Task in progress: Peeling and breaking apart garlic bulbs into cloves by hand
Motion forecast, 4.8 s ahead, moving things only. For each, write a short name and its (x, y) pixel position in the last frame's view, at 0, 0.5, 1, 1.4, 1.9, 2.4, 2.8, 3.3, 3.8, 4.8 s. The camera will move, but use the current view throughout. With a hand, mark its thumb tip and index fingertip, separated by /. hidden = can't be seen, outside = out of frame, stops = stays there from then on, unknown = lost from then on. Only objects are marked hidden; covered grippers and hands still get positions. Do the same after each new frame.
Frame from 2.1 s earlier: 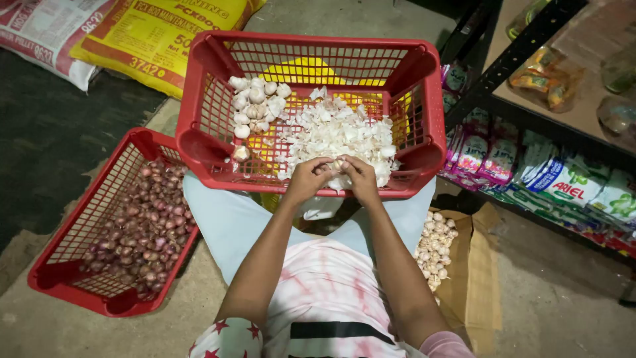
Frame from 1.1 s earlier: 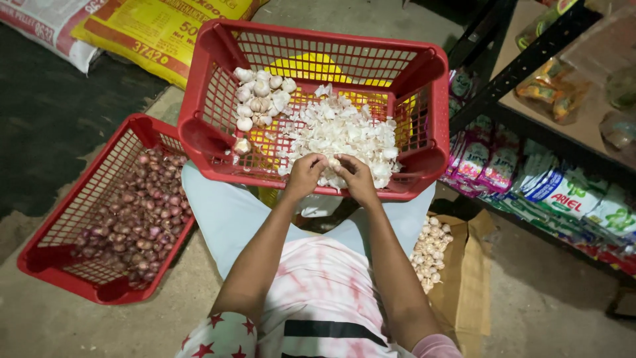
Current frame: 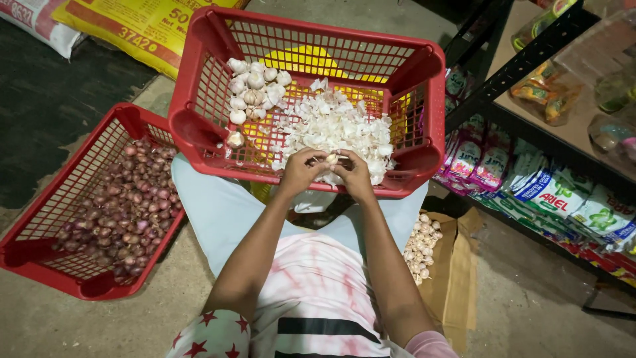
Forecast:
right hand: (330, 168)/(334, 150) (328, 169)/(334, 155) (330, 167)/(336, 155) (328, 170)/(336, 160) (333, 163)/(336, 150) (333, 161)/(336, 157) (347, 154)/(343, 151) (328, 163)/(336, 161) (334, 161)/(338, 154) (328, 165)/(334, 156)

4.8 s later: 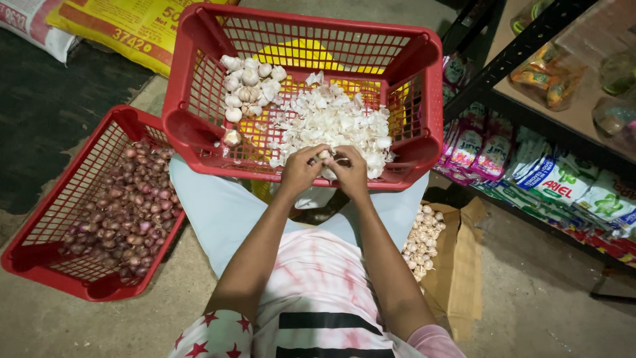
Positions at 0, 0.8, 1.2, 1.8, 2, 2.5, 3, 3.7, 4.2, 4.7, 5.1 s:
left hand: (325, 162)/(330, 147) (322, 167)/(329, 150) (320, 163)/(328, 151) (325, 165)/(326, 146) (320, 156)/(324, 148) (322, 159)/(323, 149) (326, 162)/(324, 146) (322, 160)/(319, 155) (325, 161)/(324, 147) stops
right hand: (325, 160)/(332, 149) (329, 159)/(330, 157) (345, 149)/(337, 153) (333, 160)/(340, 144) (329, 163)/(332, 146) (328, 165)/(329, 148) (330, 162)/(334, 147) (323, 166)/(331, 148) (327, 165)/(335, 148) stops

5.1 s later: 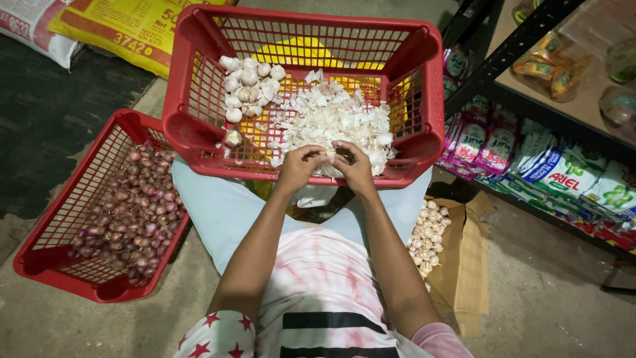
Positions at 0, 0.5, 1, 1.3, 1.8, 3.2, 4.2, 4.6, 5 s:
small cream garlic bulb: (331, 155) (330, 154) (330, 154) (332, 154) (335, 153) (382, 160) (431, 257) (408, 307) (418, 288)
left hand: (327, 158)/(325, 148) (326, 162)/(322, 151) (326, 164)/(326, 150) (325, 164)/(324, 144) (323, 162)/(324, 147) (319, 161)/(321, 148) (316, 153)/(318, 146) stops
right hand: (329, 160)/(335, 144) (331, 157)/(334, 150) (328, 159)/(332, 142) (331, 160)/(337, 136) (334, 157)/(343, 137) (385, 162)/(381, 161) (439, 256)/(435, 257) (410, 299)/(408, 302) (424, 273)/(422, 277)

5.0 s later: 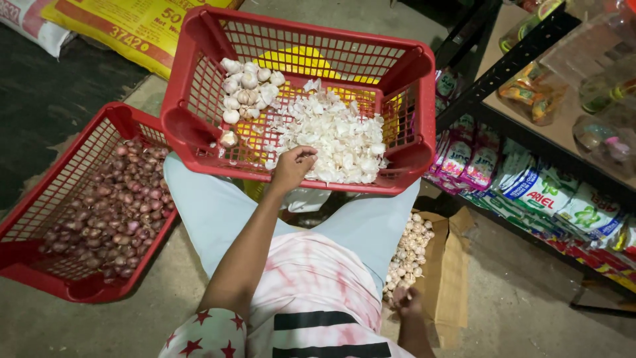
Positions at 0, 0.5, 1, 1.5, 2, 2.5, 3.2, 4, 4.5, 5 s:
brownish white garlic bulb: (229, 139) (247, 136) (264, 132) (312, 145) (321, 152) stops
left hand: (315, 157)/(317, 153) (246, 137)/(250, 122) (270, 142)/(266, 120) (305, 143)/(313, 133) (317, 154)/(321, 144) (319, 152)/(323, 145) (320, 152)/(315, 143) (324, 163)/(312, 151) stops
right hand: (410, 285)/(408, 289) (389, 299)/(387, 298) (425, 214)/(428, 214) (334, 145)/(332, 139) (330, 149)/(329, 143) (326, 151)/(326, 144) (328, 153)/(330, 147) (324, 155)/(326, 151) stops

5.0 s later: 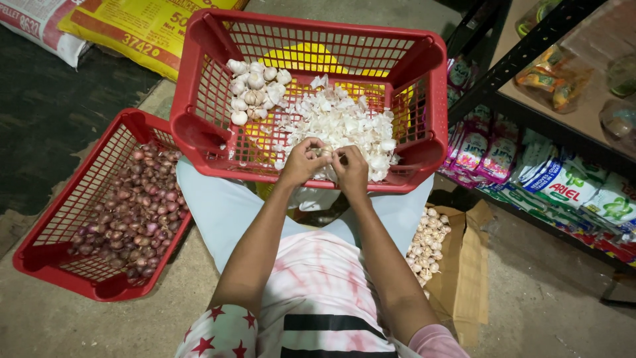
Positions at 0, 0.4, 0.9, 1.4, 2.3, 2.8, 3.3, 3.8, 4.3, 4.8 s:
left hand: (332, 163)/(324, 149) (328, 154)/(326, 143) (321, 153)/(325, 140) (329, 153)/(329, 144) (326, 154)/(330, 145) (320, 150)/(326, 142) (324, 152)/(326, 141) stops
right hand: (334, 154)/(335, 153) (336, 154)/(337, 154) (345, 148)/(343, 145) (331, 154)/(332, 143) (346, 147)/(342, 149) (353, 148)/(350, 145) (333, 155)/(336, 145) (342, 150)/(340, 149) (344, 152)/(342, 147) (334, 153)/(335, 148)

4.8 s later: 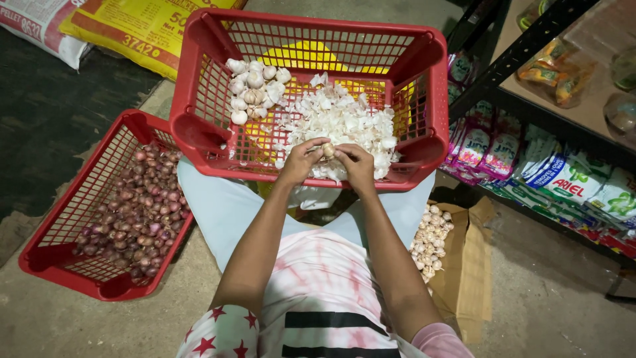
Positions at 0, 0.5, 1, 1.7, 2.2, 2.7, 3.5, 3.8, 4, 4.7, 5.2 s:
left hand: (324, 153)/(330, 140) (320, 151)/(329, 140) (318, 148)/(322, 134) (326, 156)/(327, 141) (325, 153)/(325, 140) (329, 153)/(326, 142) (335, 162)/(330, 149) (334, 158)/(329, 145) (333, 159)/(329, 143) (322, 159)/(326, 144) (326, 160)/(328, 142)
right hand: (334, 152)/(335, 146) (344, 147)/(338, 151) (342, 147)/(341, 149) (337, 146)/(337, 141) (325, 160)/(334, 142) (333, 151)/(333, 141) (341, 150)/(340, 163) (346, 146)/(340, 142) (338, 147)/(339, 140) (344, 148)/(343, 146) (334, 150)/(333, 142)

